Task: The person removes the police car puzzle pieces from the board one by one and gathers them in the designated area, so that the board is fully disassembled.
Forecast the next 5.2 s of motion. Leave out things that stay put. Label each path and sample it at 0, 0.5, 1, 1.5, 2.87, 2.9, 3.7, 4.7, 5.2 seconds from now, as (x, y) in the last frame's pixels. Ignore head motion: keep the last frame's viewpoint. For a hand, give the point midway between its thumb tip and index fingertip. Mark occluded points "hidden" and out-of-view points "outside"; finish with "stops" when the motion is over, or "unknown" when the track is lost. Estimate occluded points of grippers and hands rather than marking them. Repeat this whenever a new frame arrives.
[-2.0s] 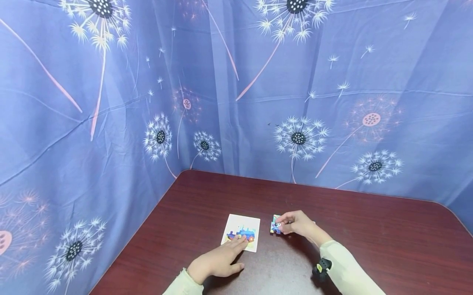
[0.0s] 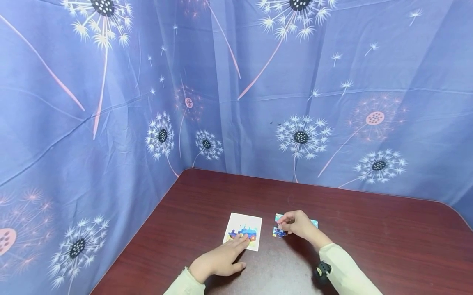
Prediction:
blue cross-shaped puzzle piece: (243, 229) (243, 229) (243, 229) (243, 230) (243, 228) (243, 228) (253, 224) (281, 225) (291, 231)
right hand: (280, 227) (259, 221) (249, 227) (248, 228) (246, 223) (246, 223) (258, 217) (285, 218) (295, 224)

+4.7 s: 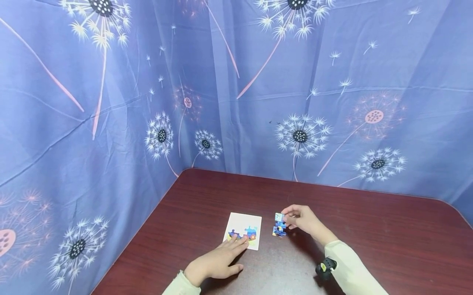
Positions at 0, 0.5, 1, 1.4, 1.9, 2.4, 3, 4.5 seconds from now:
blue cross-shaped puzzle piece: (281, 224) (290, 230) (293, 233) (294, 234) (294, 234) (294, 235) (294, 235) hidden
right hand: (284, 217) (295, 223) (299, 229) (300, 231) (300, 231) (300, 231) (298, 229) (257, 226)

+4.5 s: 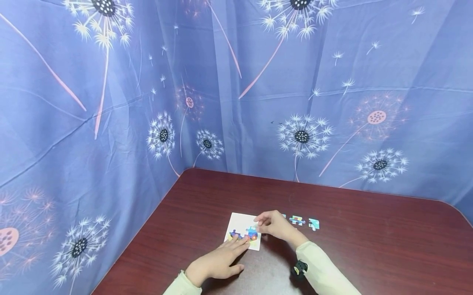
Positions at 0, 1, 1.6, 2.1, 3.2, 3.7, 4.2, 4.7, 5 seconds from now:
light blue edge puzzle piece: (252, 231) (252, 231) (252, 231) (252, 230) (270, 222) (291, 222) (307, 227) (312, 237) (313, 238)
right hand: (258, 226) (254, 232) (256, 230) (256, 227) (274, 218) (295, 219) (313, 226) (318, 235) (318, 237)

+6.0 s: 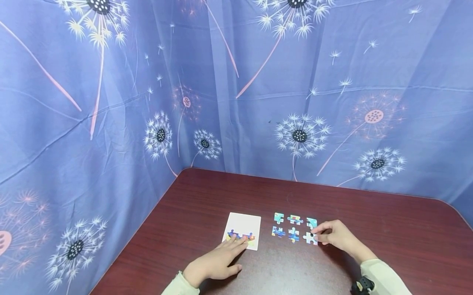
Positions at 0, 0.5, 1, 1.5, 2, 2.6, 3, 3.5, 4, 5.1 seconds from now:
right hand: (316, 237) (317, 237) (317, 236) (309, 231) (293, 223) (262, 218) (249, 221) (239, 228) stops

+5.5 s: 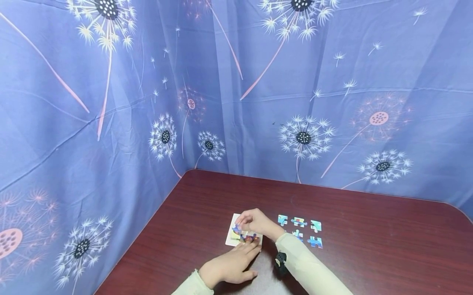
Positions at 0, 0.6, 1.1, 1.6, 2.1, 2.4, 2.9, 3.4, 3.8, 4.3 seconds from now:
yellow and purple corner puzzle piece: (236, 232) (246, 225) (258, 224) (268, 227) (273, 237) (276, 244) (279, 249) stops
right hand: (241, 227) (250, 220) (261, 218) (272, 221) (278, 231) (282, 239) (283, 243) (284, 244) (282, 247) (281, 247)

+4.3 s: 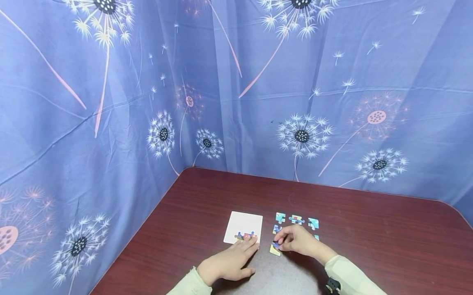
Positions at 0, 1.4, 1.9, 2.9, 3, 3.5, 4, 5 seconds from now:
red, blue and yellow puzzle piece: (242, 236) (242, 236) (242, 236) (243, 237) (242, 237) (243, 236) (243, 232) (265, 223)
right hand: (279, 245) (260, 226) (249, 229) (246, 234) (246, 234) (245, 234) (247, 228) (268, 219)

